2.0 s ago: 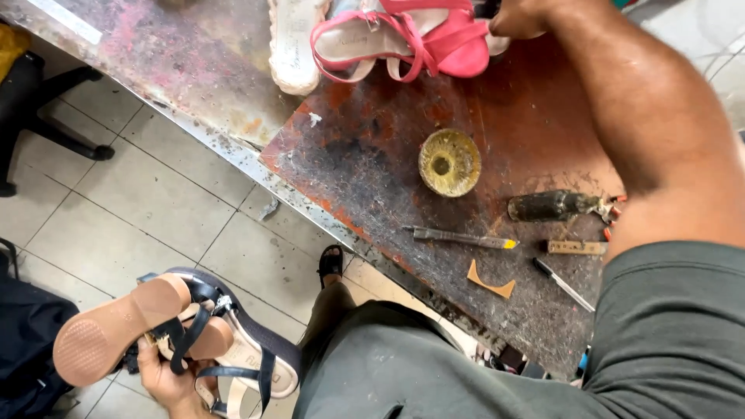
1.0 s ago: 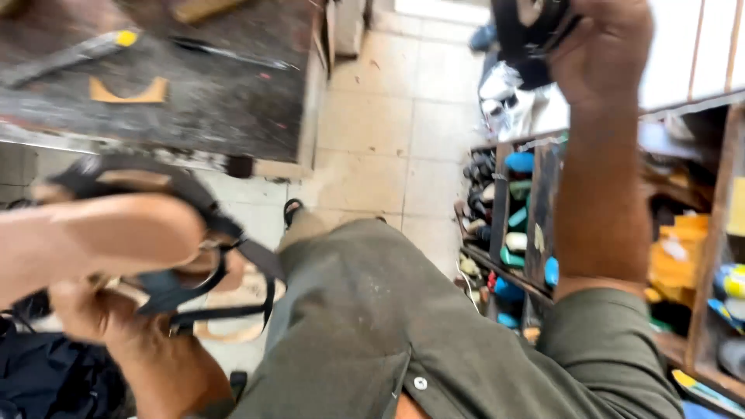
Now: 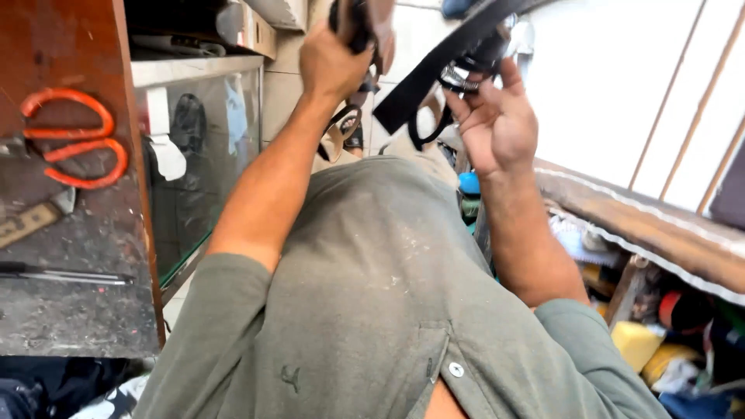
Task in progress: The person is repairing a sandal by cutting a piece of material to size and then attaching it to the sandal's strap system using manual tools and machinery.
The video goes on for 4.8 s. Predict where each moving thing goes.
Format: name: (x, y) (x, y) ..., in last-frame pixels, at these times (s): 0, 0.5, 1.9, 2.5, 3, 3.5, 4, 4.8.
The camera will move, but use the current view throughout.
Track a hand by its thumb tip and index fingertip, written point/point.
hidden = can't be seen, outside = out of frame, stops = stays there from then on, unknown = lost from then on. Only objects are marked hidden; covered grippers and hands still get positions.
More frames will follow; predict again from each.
black braided flat sandal with tan sole: (372, 26) outside hidden hidden hidden hidden outside outside
black braided flat sandal with tan sole: (347, 21) outside hidden hidden hidden hidden hidden outside
black wedge sandal with silver strap: (341, 126) (332, 67) hidden hidden hidden hidden hidden hidden
black wedge sandal with silver strap: (448, 64) outside outside outside outside outside outside outside
left hand: (372, 43)/(348, 35) outside/(400, 7) outside outside outside outside outside outside
right hand: (481, 87)/(501, 60) outside outside outside outside outside outside outside

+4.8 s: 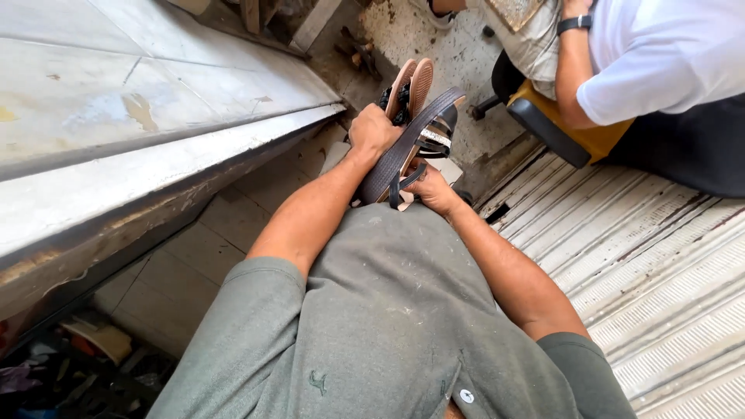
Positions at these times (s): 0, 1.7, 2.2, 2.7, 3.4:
black braided flat sandal with tan sole: (419, 88) outside outside outside outside
black braided flat sandal with tan sole: (399, 88) outside outside outside outside
black wedge sandal with silver strap: hidden (392, 50) (393, 42) outside outside
left hand: (398, 128)/(383, 124) (388, 8)/outside outside outside outside

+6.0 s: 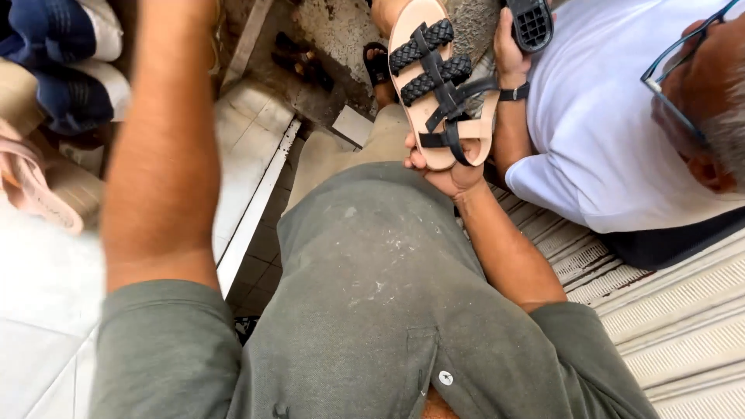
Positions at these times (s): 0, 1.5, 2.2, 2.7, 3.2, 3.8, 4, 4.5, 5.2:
black braided flat sandal with tan sole: (435, 84) (385, 162) (389, 160) (383, 162) (386, 166) (381, 159) stops
left hand: (372, 48)/(365, 9) (359, 139)/(365, 139) (386, 157)/(387, 136) (365, 152)/(372, 133) (366, 154)/(376, 135) (362, 151)/(372, 131) (364, 150)/(369, 135) (359, 151)/(368, 132) (363, 157)/(370, 130)
right hand: (463, 155)/(419, 138) (400, 192)/(393, 165) (405, 193)/(398, 180) (402, 189)/(398, 176) (405, 186)/(393, 160) (407, 187)/(391, 173) (417, 189)/(393, 177) stops

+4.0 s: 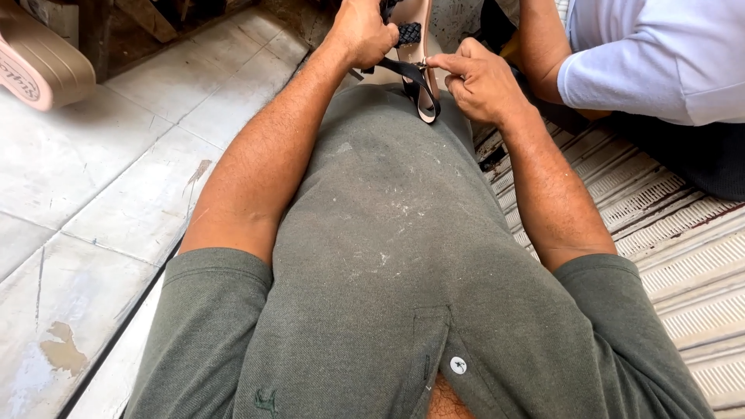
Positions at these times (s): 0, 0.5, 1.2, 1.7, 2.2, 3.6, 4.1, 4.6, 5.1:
left hand: (389, 32)/(395, 12) (384, 33)/(394, 8) (388, 38)/(398, 3) (387, 40)/outside (384, 40)/outside (395, 39)/outside (395, 39)/outside outside/(394, 14) (399, 5)/(397, 18)
right hand: (455, 83)/(425, 68) (457, 83)/(425, 70) (458, 86)/(426, 69) (459, 87)/(425, 69) (455, 87)/(426, 66) (449, 42)/outside (451, 38)/outside (414, 20)/(422, 9) (419, 21)/(433, 9)

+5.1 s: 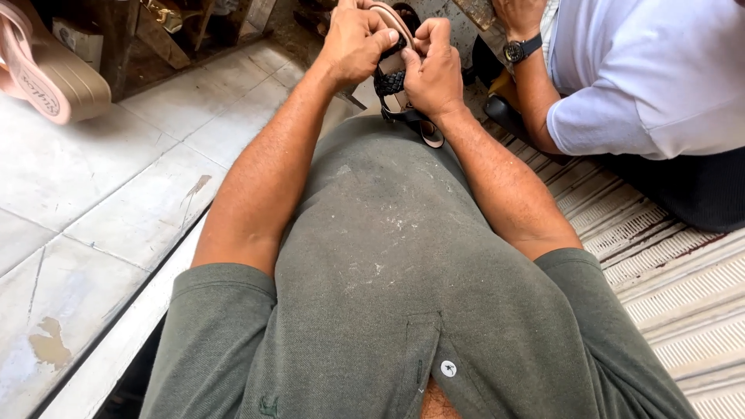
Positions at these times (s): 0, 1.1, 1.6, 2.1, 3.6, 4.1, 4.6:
black braided flat sandal with tan sole: (396, 77) (393, 3) outside (377, 18) outside outside hidden
left hand: (393, 41)/(391, 52) outside (348, 118)/(337, 111) (346, 130)/(355, 109) (339, 201)/(334, 201) (329, 205)/(319, 203) (237, 381)/(219, 368)
right hand: (410, 55)/(422, 45) (419, 60)/(425, 12) outside outside unknown

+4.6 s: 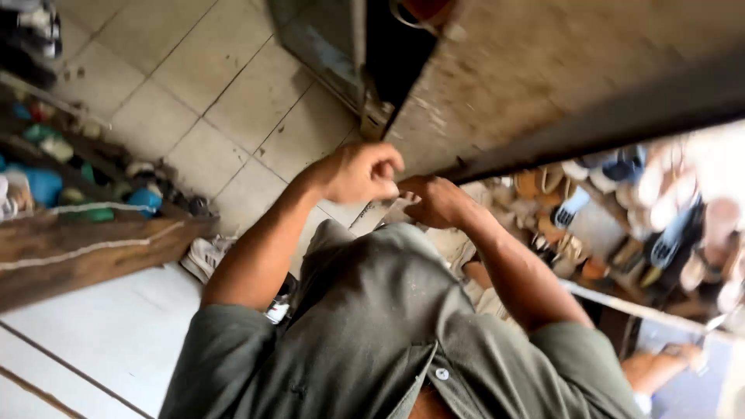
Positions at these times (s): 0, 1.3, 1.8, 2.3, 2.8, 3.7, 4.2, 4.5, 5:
left hand: (390, 193)/(396, 173) outside outside outside (114, 47)/(125, 45) outside/(122, 3) outside outside outside
right hand: (408, 211)/(406, 196) (297, 71)/(297, 67) (236, 55)/(246, 53) (226, 59)/(236, 59) (228, 76)/(243, 75) outside outside outside outside

